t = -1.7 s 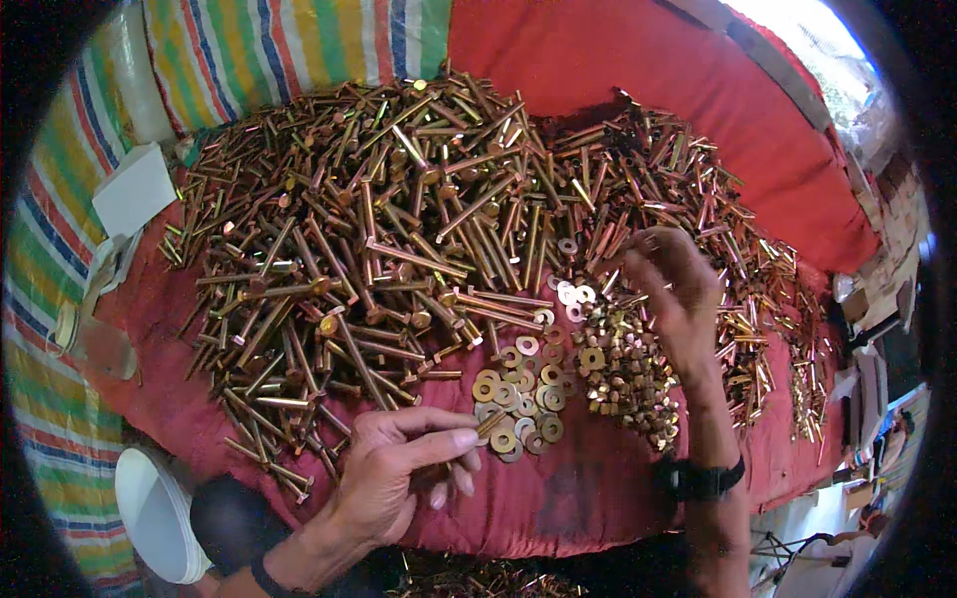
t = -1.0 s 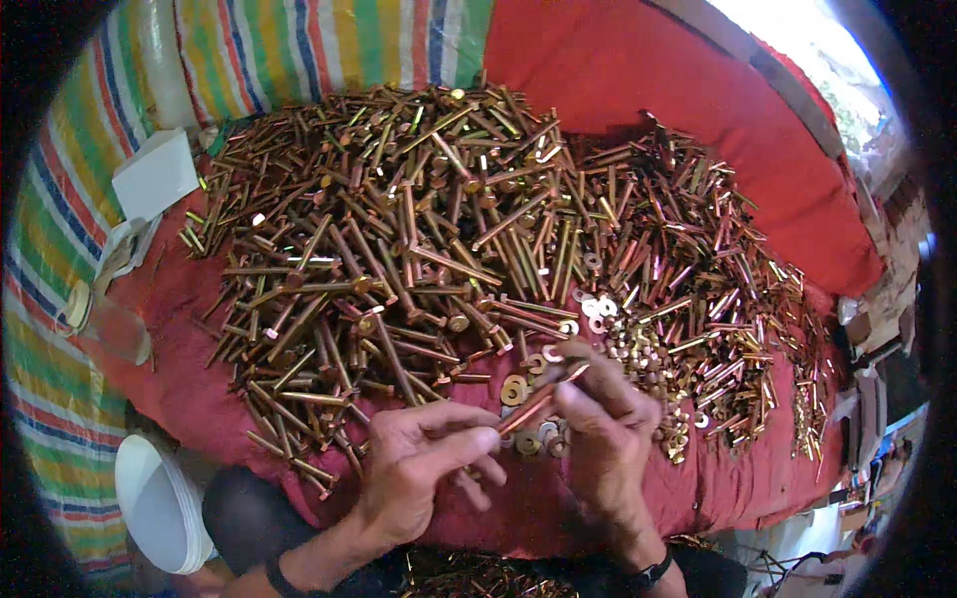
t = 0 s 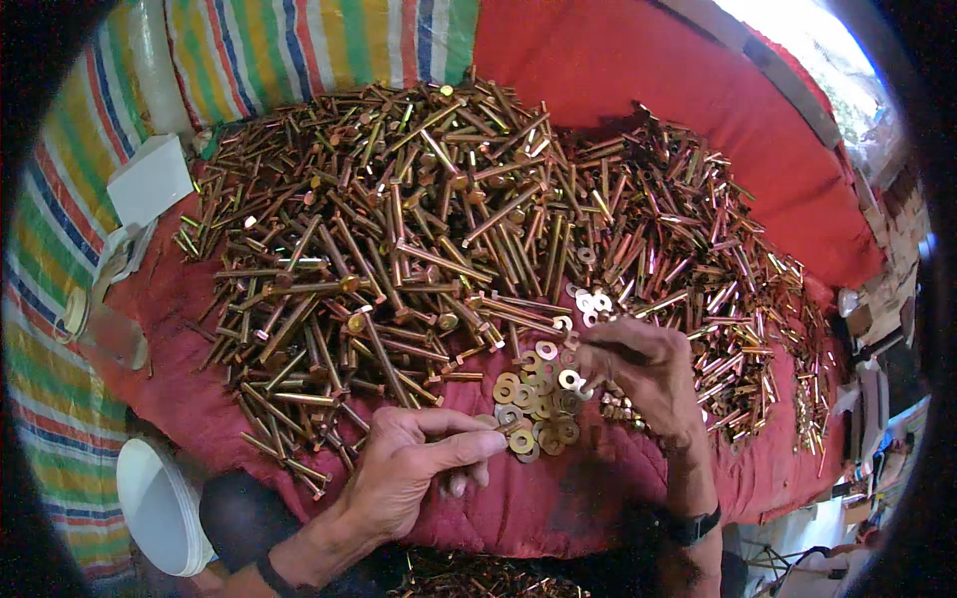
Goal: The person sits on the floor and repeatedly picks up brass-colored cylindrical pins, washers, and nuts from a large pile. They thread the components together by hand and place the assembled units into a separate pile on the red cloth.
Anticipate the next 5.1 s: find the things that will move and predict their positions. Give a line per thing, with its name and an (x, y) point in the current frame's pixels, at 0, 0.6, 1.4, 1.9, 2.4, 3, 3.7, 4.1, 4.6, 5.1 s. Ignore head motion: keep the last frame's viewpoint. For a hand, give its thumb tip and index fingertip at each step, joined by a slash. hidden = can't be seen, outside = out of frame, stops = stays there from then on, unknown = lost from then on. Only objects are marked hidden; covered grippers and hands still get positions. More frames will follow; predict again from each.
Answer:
long brass hex bolt: (476, 444) (464, 467) (479, 453) (478, 458) (483, 510) stops
long brass hex bolt: hidden hidden hidden hidden hidden hidden (479, 364) (499, 416) (499, 425) (542, 413)
brass sleeve tube: hidden (448, 473) hidden hidden (478, 508) stops
brass sleeve tube: hidden hidden hidden hidden hidden hidden hidden hidden (553, 439) (591, 383)
brass nut: hidden (520, 450) (522, 442) (524, 446) (519, 529) stops
left hand: (492, 434)/(500, 438) (483, 450)/(489, 473) (497, 444)/(500, 464) (495, 448)/(499, 471) (504, 399)/(527, 366) (514, 339)/(530, 323) (480, 374)/(482, 357) (488, 422)/(485, 414) (480, 455)/(490, 445) (498, 441)/(496, 432)
right hand: (590, 361)/(582, 342) (531, 461)/(522, 432) (529, 456)/(529, 428) (520, 446)/(524, 431) (659, 292)/(648, 270) (652, 287)/(637, 259) (575, 368)/(583, 349) (593, 354)/(611, 339) (534, 429)/(537, 410) (649, 323)/(603, 355)

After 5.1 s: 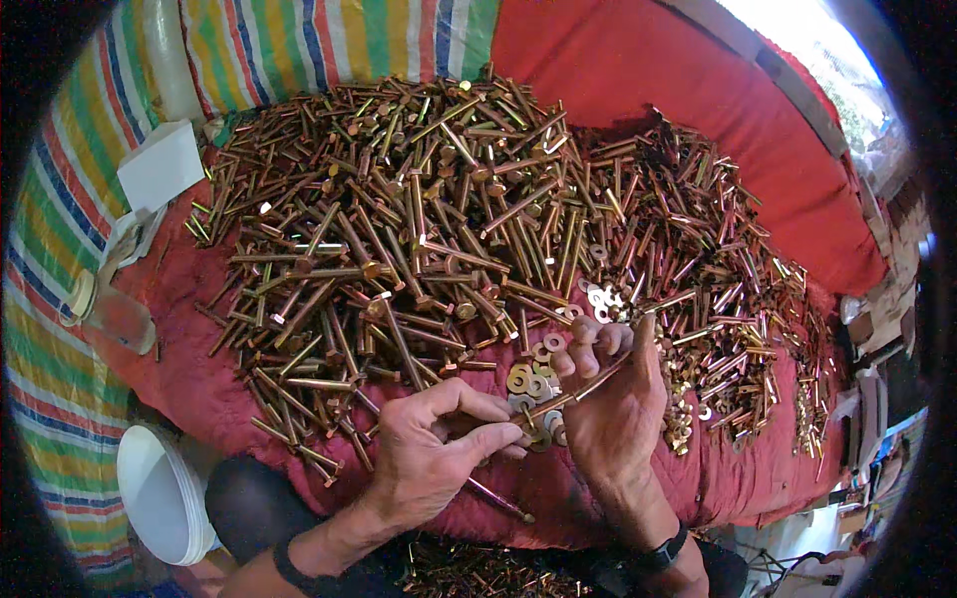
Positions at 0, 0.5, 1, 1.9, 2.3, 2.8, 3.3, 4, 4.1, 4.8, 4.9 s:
long brass hex bolt: (556, 402) (542, 400) (471, 446) (499, 431) (491, 429) (474, 448) (509, 436) (481, 429) stops
brass sleeve tube: (604, 374) (607, 358) (471, 446) hidden hidden (452, 455) hidden hidden hidden hidden hidden
left hand: (512, 429)/(510, 420) (495, 423)/(495, 414) (479, 384)/(498, 392) (501, 428)/(507, 427) (501, 421)/(504, 425) (490, 432)/(492, 452) (498, 456)/(499, 433) (491, 437)/(496, 428) stops
right hand: (660, 317)/(617, 346) (579, 334)/(571, 335) (501, 404)/(493, 371) (615, 327)/(617, 318) (588, 363)/(582, 345) (534, 450)/(532, 417) (536, 423)/(545, 421) (522, 448)/(533, 406) (523, 449)/(533, 410) (532, 426)/(536, 421) (531, 424)/(535, 422)

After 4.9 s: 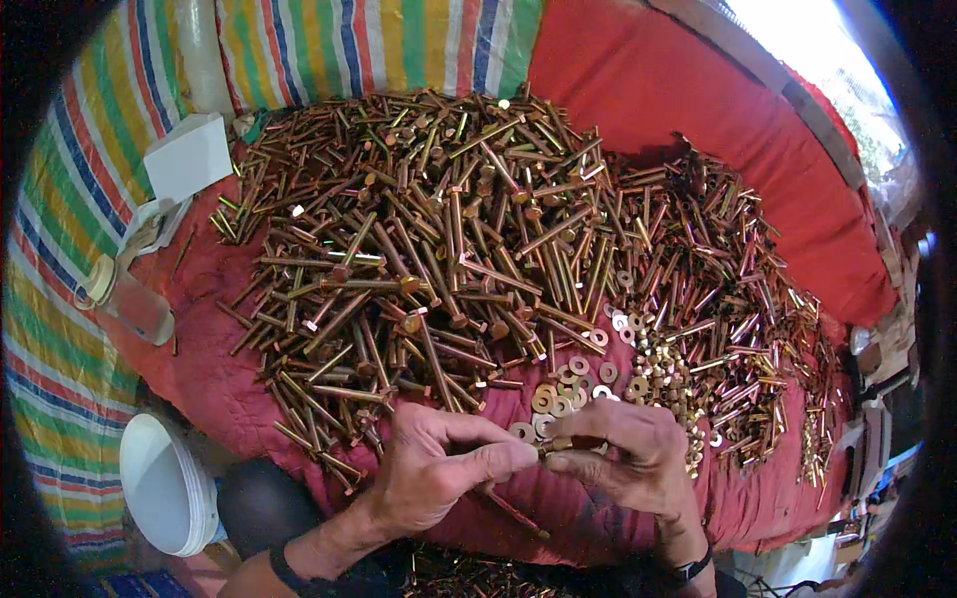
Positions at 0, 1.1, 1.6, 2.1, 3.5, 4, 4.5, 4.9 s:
long brass hex bolt: (567, 315) hidden (597, 323) (552, 409) (513, 448) (546, 450) (538, 439) (535, 437)
brass sleeve tube: hidden hidden (681, 303) hidden (506, 450) hidden hidden hidden
left hand: (524, 455)/(528, 448) (564, 349)/(577, 331) (586, 330)/(588, 317) (547, 406)/(554, 402) (528, 409)/(545, 418) (550, 451)/(558, 447) (547, 442)/(552, 434) (545, 437)/(549, 432)
right hand: (558, 444)/(559, 442) (666, 326)/(648, 300) (669, 325)/(668, 296) (622, 350)/(635, 339) (584, 471)/(561, 434) (634, 366)/(635, 344) (630, 380)/(629, 343) (641, 382)/(636, 352)

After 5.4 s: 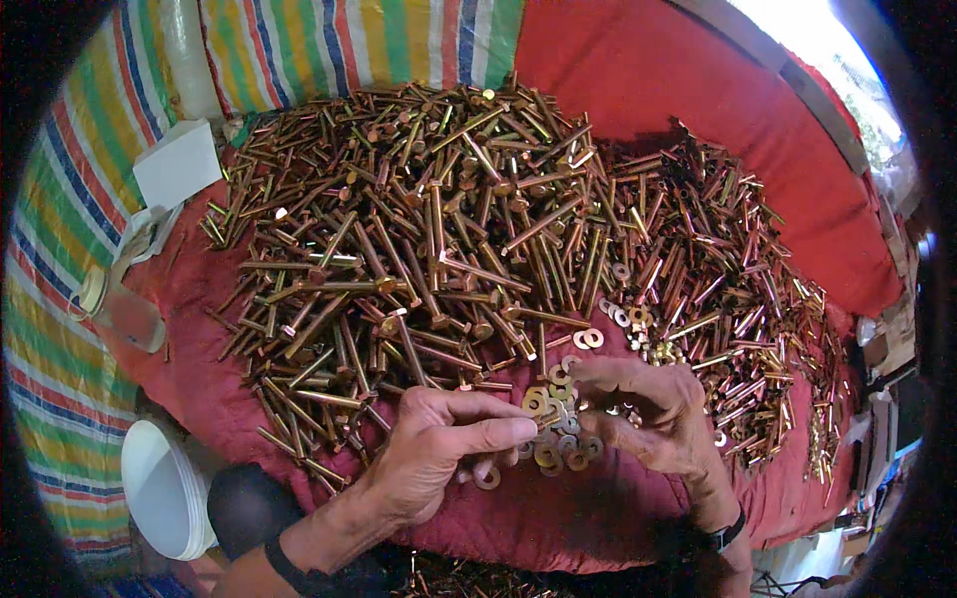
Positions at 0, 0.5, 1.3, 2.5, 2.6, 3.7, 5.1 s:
long brass hex bolt: (511, 429) (513, 432) (538, 434) (507, 449) (507, 450) (515, 437) (486, 527)
brass nut: hidden (577, 406) (569, 428) (552, 438) (552, 439) (567, 426) (528, 560)
left hand: (525, 424)/(530, 426) (517, 422)/(523, 432) (528, 454)/(527, 429) (521, 437)/(523, 448) (523, 438)/(525, 448) (528, 431)/(527, 444) (556, 338)/(550, 327)
right hand: (597, 427)/(576, 375) (578, 421)/(571, 385) (573, 431)/(569, 413) (573, 456)/(563, 424) (574, 455)/(565, 424) (569, 438)/(580, 396) (654, 297)/(640, 278)

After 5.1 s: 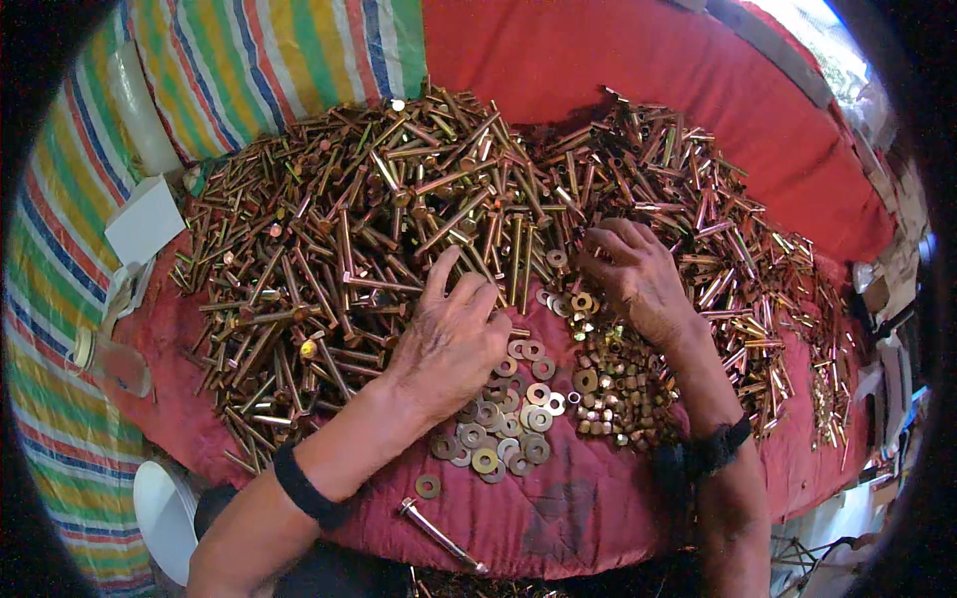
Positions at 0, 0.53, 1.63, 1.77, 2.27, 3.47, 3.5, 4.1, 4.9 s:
long brass hex bolt: hidden (492, 517) (452, 428) (457, 424) (457, 429) (416, 445) (414, 449) (442, 457) (430, 461)
brass sleeve tube: hidden (608, 303) hidden hidden (533, 430) (472, 416) (458, 426) hidden hidden
left hand: (491, 338)/(486, 327) (467, 520)/(480, 494) (465, 432)/(476, 429) (467, 433)/(476, 426) (458, 450)/(467, 421) (423, 411)/(455, 414) (418, 408)/(453, 407) (457, 458)/(472, 448) (445, 443)/(455, 465)
right hand: (604, 278)/(586, 260) (608, 338)/(598, 330) (564, 362)/(567, 336) (571, 367)/(572, 348) (509, 427)/(512, 414) (525, 345)/(495, 345) (505, 359)/(482, 355) (586, 343)/(584, 328) (501, 459)/(486, 424)

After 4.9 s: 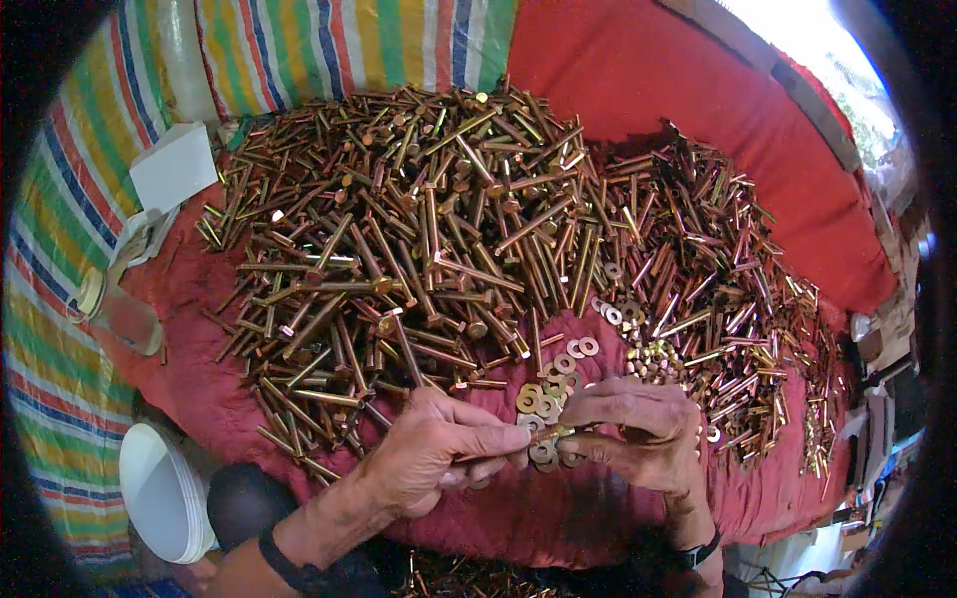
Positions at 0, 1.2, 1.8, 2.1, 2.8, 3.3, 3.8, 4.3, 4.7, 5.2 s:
long brass hex bolt: (511, 447) (513, 436) (509, 437) (511, 439) (494, 548) hidden hidden hidden hidden hidden
long brass hex bolt: hidden hidden hidden hidden hidden hidden (512, 367) (520, 400) (531, 411) (582, 408)
brass sleeve tube: hidden hidden hidden hidden hidden hidden hidden (624, 361) (589, 425) (652, 362)
brass nut: (564, 431) (566, 427) (560, 428) (559, 432) (515, 580) hidden hidden hidden hidden hidden
flat brass washer: hidden hidden hidden hidden hidden hidden hidden (593, 393) (579, 403) (557, 418)
left hand: (520, 431)/(521, 453) (528, 441)/(525, 439) (526, 437)/(522, 452) (527, 437)/(519, 460) (532, 434)/(543, 406) (530, 379)/(544, 362) (530, 378)/(521, 363) (507, 408)/(496, 410) (514, 430)/(516, 424) (538, 429)/(527, 427)
right hand: (566, 448)/(563, 414) (576, 427)/(584, 416) (556, 442)/(560, 395) (555, 450)/(571, 417) (672, 328)/(670, 299) (663, 331)/(655, 302) (592, 371)/(592, 343) (598, 369)/(594, 360) (565, 418)/(567, 401) (684, 320)/(659, 339)

